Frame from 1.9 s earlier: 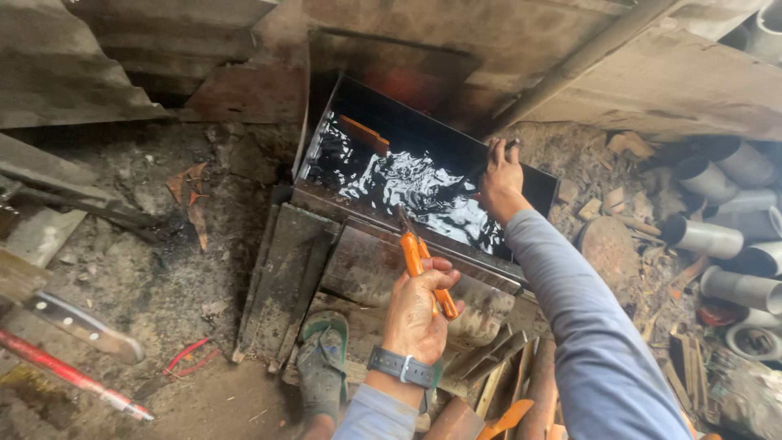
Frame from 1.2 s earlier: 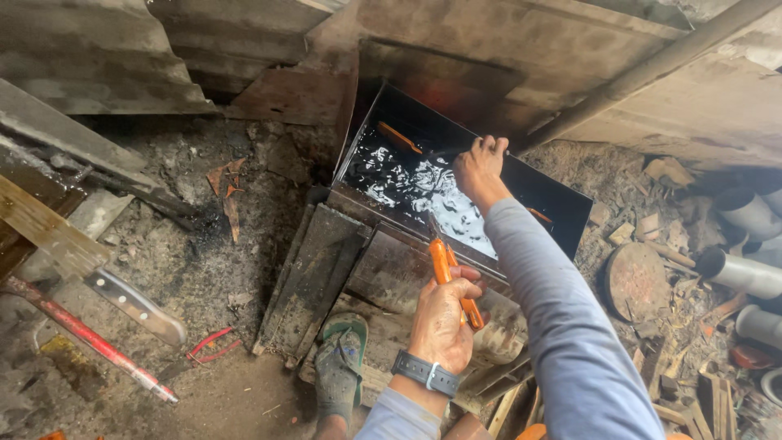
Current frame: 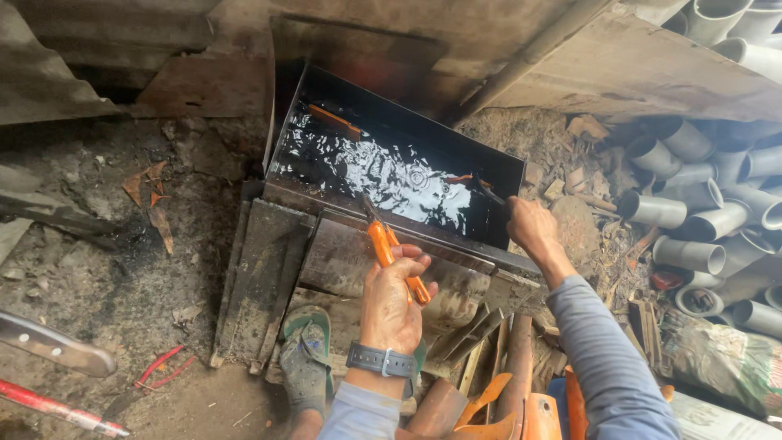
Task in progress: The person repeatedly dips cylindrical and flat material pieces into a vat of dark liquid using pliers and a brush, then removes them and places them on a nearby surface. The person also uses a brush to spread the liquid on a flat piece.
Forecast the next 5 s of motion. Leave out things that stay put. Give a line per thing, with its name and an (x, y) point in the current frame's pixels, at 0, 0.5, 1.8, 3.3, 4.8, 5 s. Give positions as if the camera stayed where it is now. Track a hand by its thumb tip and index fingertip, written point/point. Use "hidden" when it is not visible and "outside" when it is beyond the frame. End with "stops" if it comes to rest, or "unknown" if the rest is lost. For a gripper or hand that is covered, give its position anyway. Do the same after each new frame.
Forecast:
black metal tongs: (494, 197) (475, 197) (368, 190) (472, 180) (436, 231) (436, 229)
split orange plastic pipe elbow: (397, 165) (400, 188) (394, 172) (397, 175) (403, 173) (405, 172)
right hand: (519, 219)/(510, 208) (490, 208)/(490, 211) (390, 173)/(391, 176) (494, 188)/(493, 182) (450, 249)/(464, 232) (455, 242)/(467, 226)

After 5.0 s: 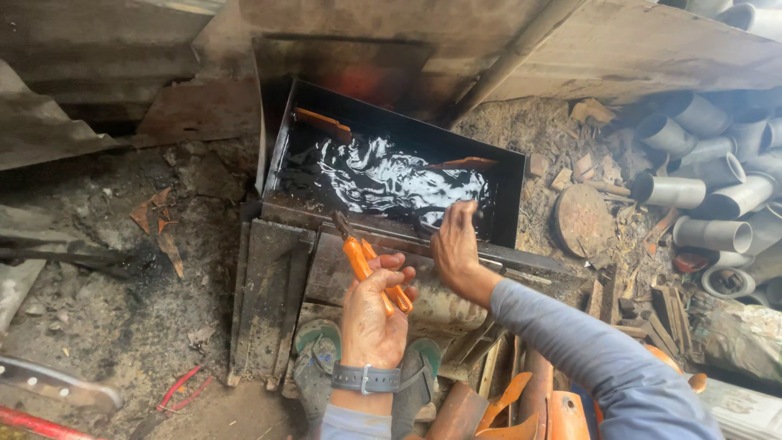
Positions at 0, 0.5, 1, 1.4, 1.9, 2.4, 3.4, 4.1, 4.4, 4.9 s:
black metal tongs: (426, 227) (429, 208) (421, 218) (437, 219) (439, 220) (441, 224) (431, 207) (419, 205) (414, 216) (444, 212)
split orange plastic pipe elbow: (389, 171) (387, 174) (387, 183) (385, 180) (383, 182) (384, 184) (390, 180) (386, 186) stops
right hand: (446, 239)/(458, 220) (452, 209)/(449, 199) (439, 229)/(450, 218) (453, 232)/(465, 224) (458, 231)/(471, 210) (460, 242)/(473, 223) (450, 222)/(458, 193) (439, 225)/(441, 189) (433, 227)/(439, 224) (467, 223)/(476, 205)

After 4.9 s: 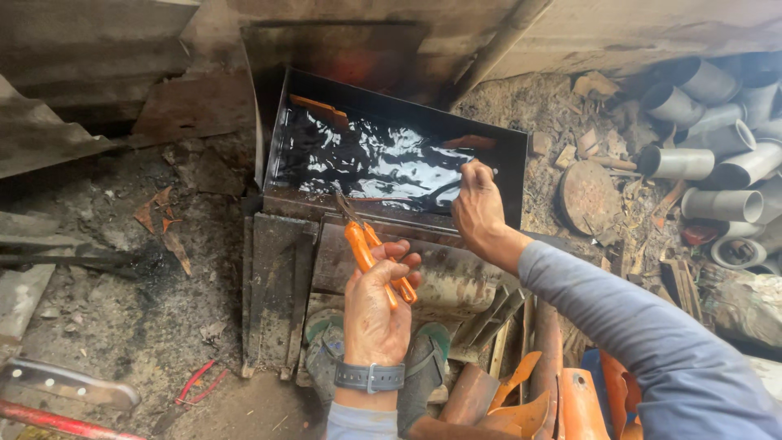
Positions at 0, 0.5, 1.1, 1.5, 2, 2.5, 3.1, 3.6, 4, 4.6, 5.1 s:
orange-handled pliers: (363, 242) (366, 244) (366, 244) (365, 246) (369, 248) (387, 258) (405, 261) (403, 271) (409, 274) stops
black metal tongs: (442, 196) (437, 194) (425, 190) (417, 195) (411, 201) (425, 192) (423, 193) (423, 192) (412, 198) (414, 196) (420, 192)
split orange plastic pipe elbow: (385, 175) (382, 174) (383, 175) (383, 177) (375, 183) (371, 192) (351, 181) (357, 184) (349, 193) (356, 191) (349, 182)
left hand: (399, 268)/(396, 246) (403, 270)/(399, 248) (401, 271)/(395, 248) (403, 273)/(396, 250) (404, 273)/(398, 252) (429, 272)/(412, 261) (445, 275)/(430, 260) (445, 285)/(432, 272) (452, 288)/(438, 275) stops
right hand: (467, 206)/(475, 187) (456, 208)/(462, 182) (450, 220)/(448, 184) (437, 211)/(436, 178) (433, 194)/(439, 187) (454, 184)/(458, 179) (452, 186)/(457, 184) (453, 184)/(449, 173) (440, 187)/(445, 186) (444, 188)/(446, 187) (449, 176)/(450, 176)

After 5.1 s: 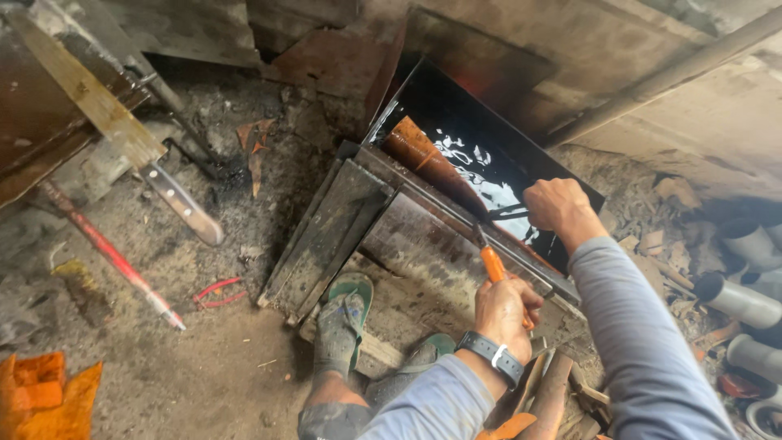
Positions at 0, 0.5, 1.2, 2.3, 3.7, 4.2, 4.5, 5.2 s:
orange-handled pliers: (494, 265) (483, 258) (475, 254) (475, 256) (477, 261) (473, 238) (456, 212) (405, 206)
black metal tongs: (508, 214) (479, 204) (478, 209) (516, 209) (518, 216) (506, 219) (494, 229) (493, 229)
split orange plastic pipe elbow: (450, 181) (445, 182) (465, 176) (456, 184) (464, 188) (451, 175) (452, 188) (482, 201)
left hand: (532, 294)/(516, 278) (520, 290)/(506, 272) (513, 285)/(500, 268) (512, 283)/(498, 268) (514, 285)/(500, 270) (502, 273)/(498, 264) (460, 229)/(455, 220) (419, 213)/(414, 204)
right hand: (541, 209)/(542, 210) (502, 197)/(502, 199) (497, 201)/(497, 206) (557, 210)/(557, 207) (553, 222)/(556, 221) (535, 230)/(542, 228) (517, 246)/(525, 242) (511, 250)/(521, 231)

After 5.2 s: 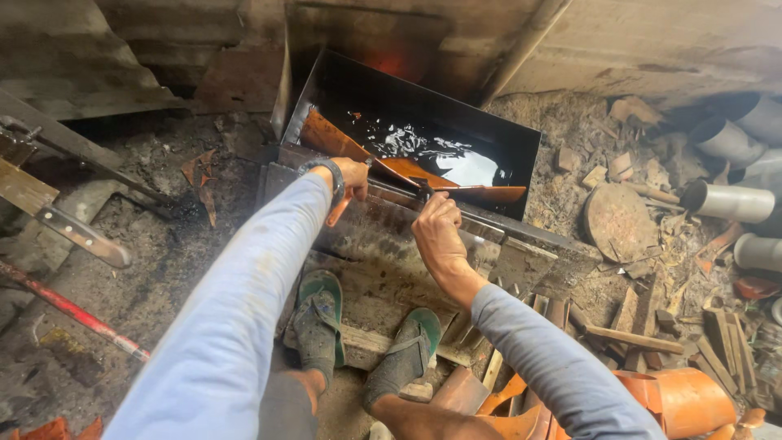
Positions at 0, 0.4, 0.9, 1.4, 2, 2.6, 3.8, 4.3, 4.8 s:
orange-handled pliers: (347, 196) (342, 191) hidden hidden (382, 238) (375, 232) (395, 231) (434, 208) (406, 196)
black metal tongs: (424, 196) (426, 189) (427, 191) (433, 190) (461, 187) (498, 178) (489, 170) (466, 175) (448, 174)
split orange plastic pipe elbow: (406, 171) (413, 168) (417, 170) (429, 170) (379, 155) (404, 97) (446, 126) (423, 134) (393, 129)
left hand: (361, 199)/(357, 192) (362, 179)/(354, 180) (372, 159)/(359, 159) (356, 172)/(338, 161) (390, 276)/(389, 258) (399, 256)/(389, 241) (411, 259)/(409, 240) (438, 237)/(443, 219) (418, 220)/(415, 205)
right hand: (447, 211)/(451, 190) (446, 215)/(447, 192) (450, 215)/(446, 193) (460, 215)/(451, 192) (484, 174)/(492, 169) (540, 196)/(542, 186) (481, 216)/(484, 212) (459, 224)/(455, 224) (438, 224)/(436, 220)

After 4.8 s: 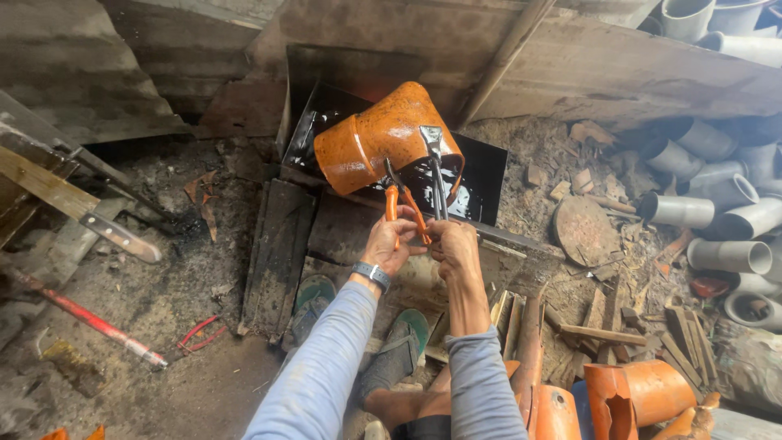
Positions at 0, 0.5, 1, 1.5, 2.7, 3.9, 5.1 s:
orange-handled pliers: (401, 203) (393, 213) (386, 223) (402, 217) (369, 179) (392, 175) hidden
black metal tongs: (437, 181) (428, 192) (419, 203) (436, 186) (456, 214) (503, 212) hidden
split orange plastic pipe elbow: (389, 143) (373, 173) (372, 177) (385, 158) (395, 150) (442, 150) hidden
left hand: (412, 224)/(409, 210) (381, 214)/(376, 212) (413, 242)/(405, 235) (417, 237)/(410, 230) (389, 205)/(380, 191) (412, 199)/(404, 185) unknown
right hand: (431, 226)/(429, 222) (295, 275)/(298, 277) (411, 246)/(416, 251) (431, 233)/(430, 231) (450, 236)/(452, 217) (486, 234)/(483, 227) outside

